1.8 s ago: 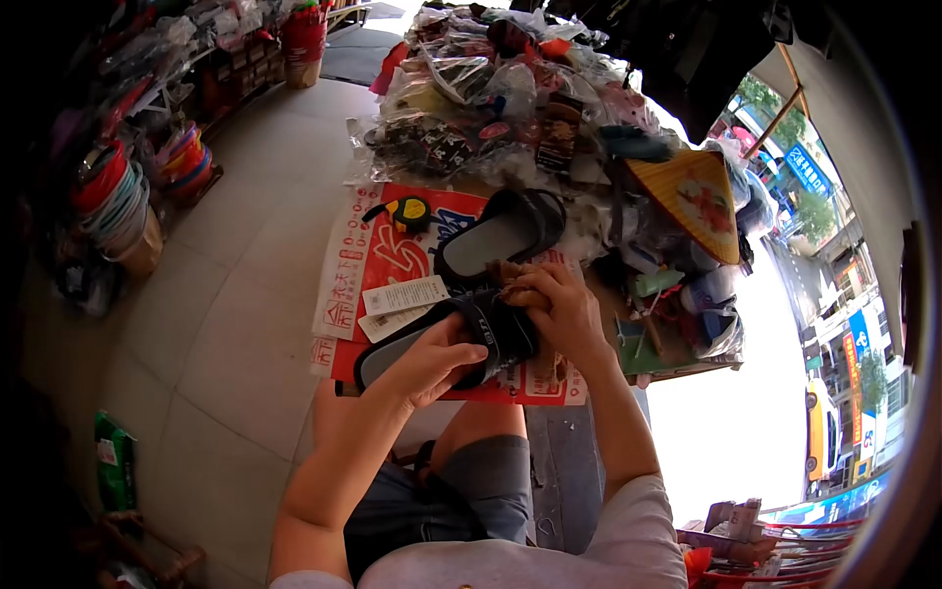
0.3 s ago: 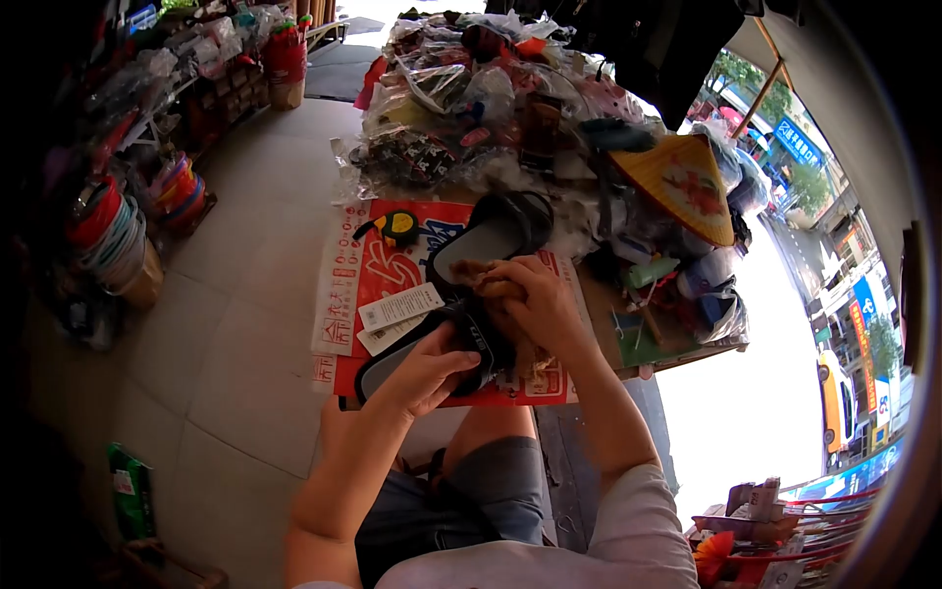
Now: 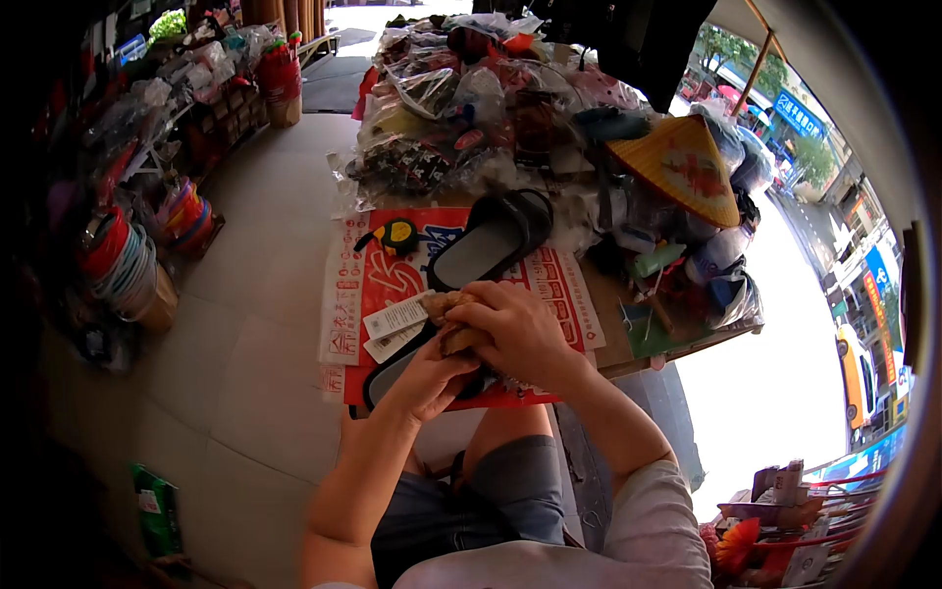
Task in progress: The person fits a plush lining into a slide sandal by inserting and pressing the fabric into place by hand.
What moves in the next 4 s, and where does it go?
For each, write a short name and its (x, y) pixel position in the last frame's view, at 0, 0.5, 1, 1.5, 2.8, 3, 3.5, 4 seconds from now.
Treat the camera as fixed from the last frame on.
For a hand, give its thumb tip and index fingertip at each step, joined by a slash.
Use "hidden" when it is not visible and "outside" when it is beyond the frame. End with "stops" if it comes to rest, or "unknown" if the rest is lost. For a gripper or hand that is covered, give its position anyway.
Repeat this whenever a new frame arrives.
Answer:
black slide sandal with paper tags: (434, 367) (435, 361) (447, 351) (448, 349) (447, 352) (457, 345) (458, 347) (455, 336)
brown plush fabric: (462, 320) (467, 310) (499, 304) (524, 325) (503, 310) (529, 297) (544, 281) (560, 298)
right hand: (475, 328)/(460, 308) (472, 338)/(463, 315) (512, 332)/(513, 293) (529, 359)/(526, 324) (518, 334)/(502, 307) (539, 310)/(530, 287) (561, 299)/(543, 279) (572, 312)/(563, 284)

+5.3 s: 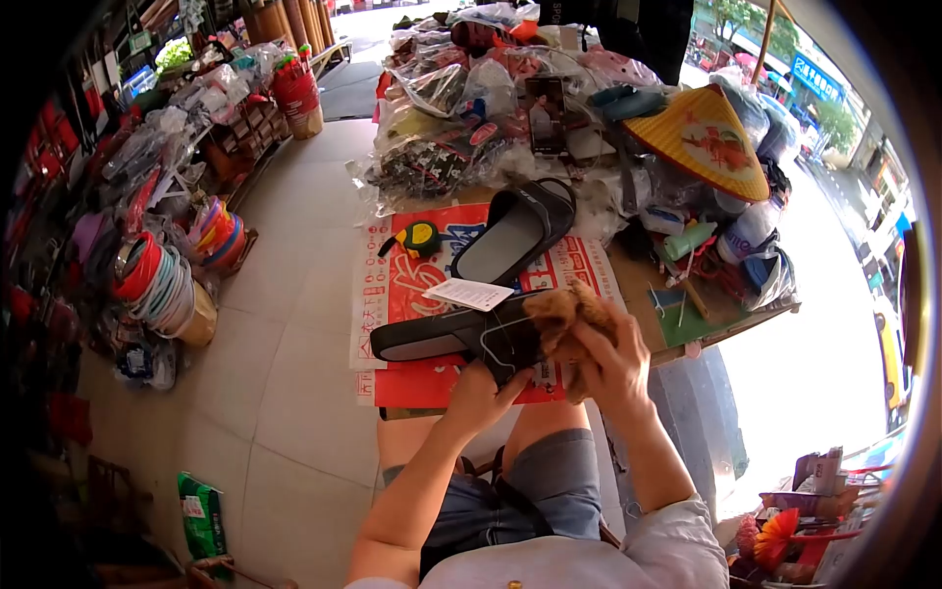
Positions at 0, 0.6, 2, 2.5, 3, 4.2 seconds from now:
brown plush fabric: (568, 324) (598, 329) (570, 316) stops
left hand: (527, 374)/(523, 350) (524, 371)/(521, 350) outside outside (194, 578)/outside outside
right hand: (584, 350)/(572, 321) (601, 348)/(604, 317) (567, 338)/(573, 315) stops

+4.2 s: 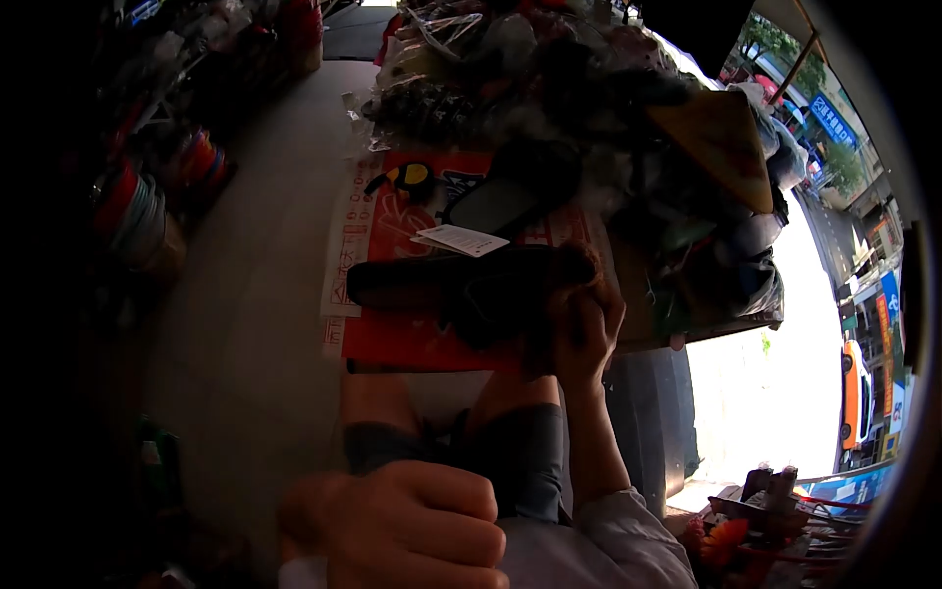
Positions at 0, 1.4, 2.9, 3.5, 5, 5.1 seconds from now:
black slide sandal with paper tags: (465, 289) (465, 289) (455, 277) (459, 274) (469, 265) (478, 264)
brown plush fabric: (568, 292) (567, 287) (549, 276) (583, 293) (560, 300) (579, 299)
left hand: outside (541, 562)/outside (500, 329)/(510, 295) (503, 325)/(507, 298) (505, 298)/(506, 275) (513, 281)/(514, 257)
right hand: (560, 309)/(570, 288) (558, 311)/(568, 287) (559, 315)/(556, 278) (592, 312)/(592, 278) (564, 331)/(569, 295) (580, 337)/(586, 297)

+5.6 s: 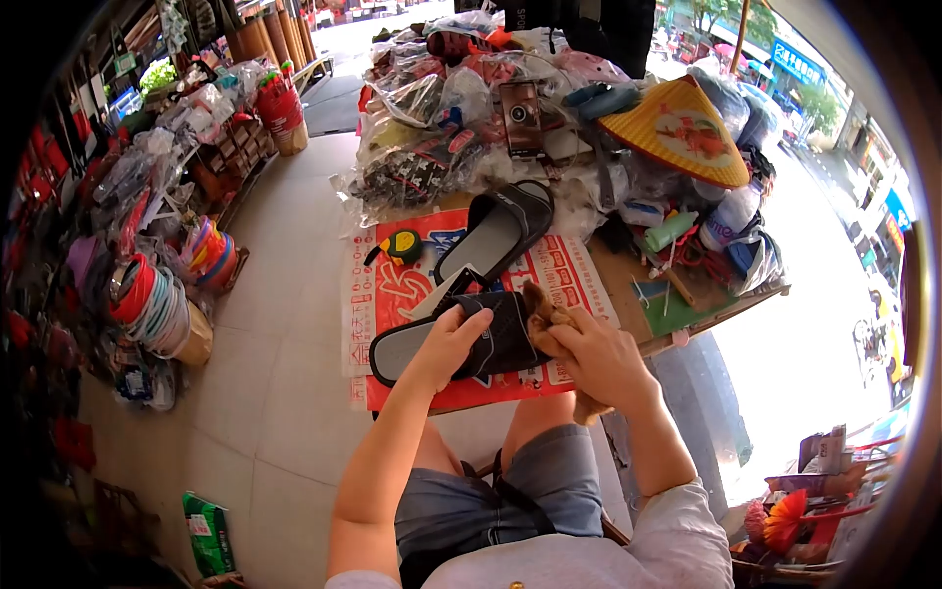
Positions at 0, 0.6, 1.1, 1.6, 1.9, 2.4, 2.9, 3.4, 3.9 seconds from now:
brown plush fabric: (553, 330) (561, 329) (561, 318) (567, 311) (559, 328) (557, 326) (556, 325) (554, 324) (544, 322)
left hand: (486, 310)/(491, 310) (503, 370)/(471, 331) (503, 368)/(473, 330) (502, 367)/(472, 329) (468, 347)/(457, 328) (467, 280)/(459, 251) (489, 275)/(463, 231) (456, 265)/(451, 224) (470, 385)/(447, 311)
right hand: (568, 352)/(551, 332) (574, 352)/(560, 339) (579, 331)/(565, 321) (585, 328)/(571, 314) (569, 356)/(553, 341) (564, 358)/(552, 337) (564, 358)/(552, 336) (564, 357)/(553, 336) (556, 346)/(540, 326)

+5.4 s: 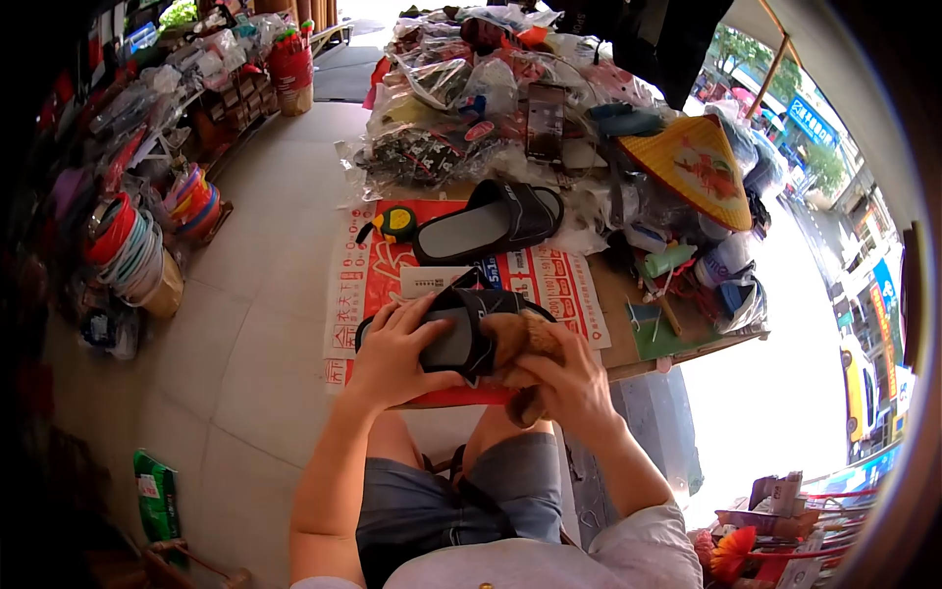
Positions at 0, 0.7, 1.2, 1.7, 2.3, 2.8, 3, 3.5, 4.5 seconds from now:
black slide sandal with paper tags: (453, 331) (459, 335) (461, 333) (466, 339) (465, 333) (462, 336) (462, 337) (463, 335) (476, 318)
brown plush fabric: (521, 348) (560, 341) (570, 348) (334, 309) (364, 320) (387, 344) (381, 344) (392, 342) (415, 302)
left hand: (456, 379)/(443, 321) (455, 378)/(446, 322) (461, 379)/(442, 314) (350, 332)/(340, 306) (412, 357)/(423, 336) (455, 356)/(464, 335) (454, 356)/(461, 346) (442, 360)/(460, 341) (419, 317)/(448, 298)
right hand: (536, 379)/(521, 357) (575, 381)/(560, 353) (582, 387)/(573, 348) (520, 347)/(519, 306) (531, 338)/(529, 318) (534, 330)/(531, 316) (534, 330)/(530, 316) (517, 355)/(530, 328) (525, 339)/(538, 301)

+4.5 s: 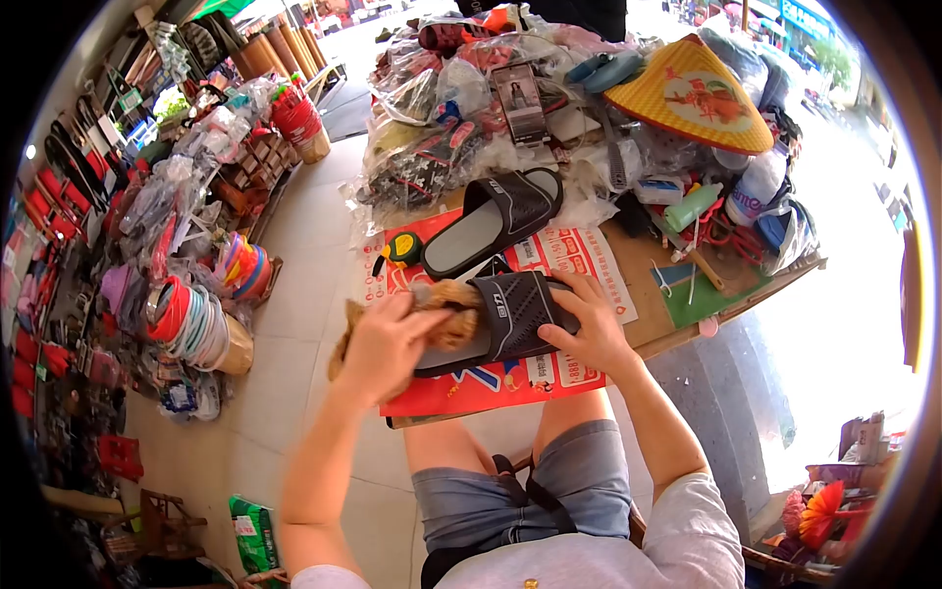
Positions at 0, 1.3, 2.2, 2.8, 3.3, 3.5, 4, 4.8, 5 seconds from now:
brown plush fabric: (414, 322) (412, 365) (413, 348) (399, 353) (399, 364) (410, 360) (400, 340) (425, 368) (371, 351)
left hand: (421, 335)/(443, 312) (427, 383)/(437, 362) (429, 336)/(425, 319) (445, 338)/(451, 319) (466, 368)/(477, 338) (461, 369)/(466, 334) (387, 365)/(408, 339) (413, 385)/(435, 369) (352, 377)/(367, 356)
right hand: (537, 333)/(546, 290) (539, 352)/(553, 333) (547, 338)/(566, 332) stops

